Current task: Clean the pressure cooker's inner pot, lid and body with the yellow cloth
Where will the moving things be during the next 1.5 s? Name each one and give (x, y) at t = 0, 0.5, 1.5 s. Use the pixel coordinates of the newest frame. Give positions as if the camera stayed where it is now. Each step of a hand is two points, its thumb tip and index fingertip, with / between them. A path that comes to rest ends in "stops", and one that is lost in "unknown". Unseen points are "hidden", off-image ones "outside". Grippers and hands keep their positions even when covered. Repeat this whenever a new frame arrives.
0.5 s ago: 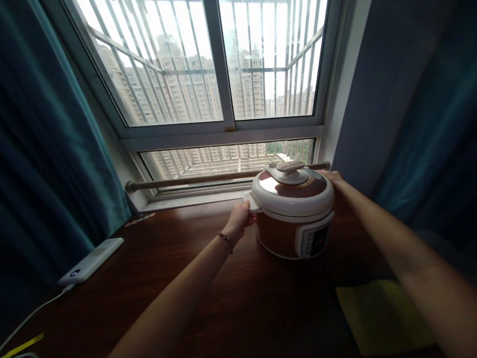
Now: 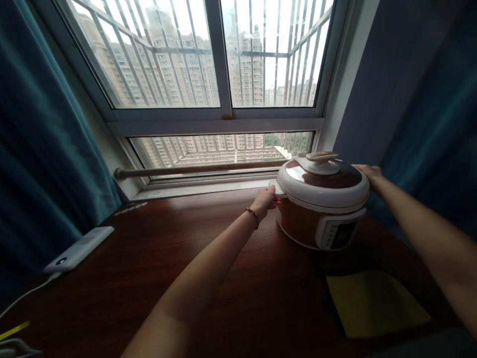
brown and white pressure cooker: (321, 202) (334, 206) (334, 206)
left hand: (276, 186)/(278, 195) (286, 188)/(289, 199) (210, 273)/(205, 288)

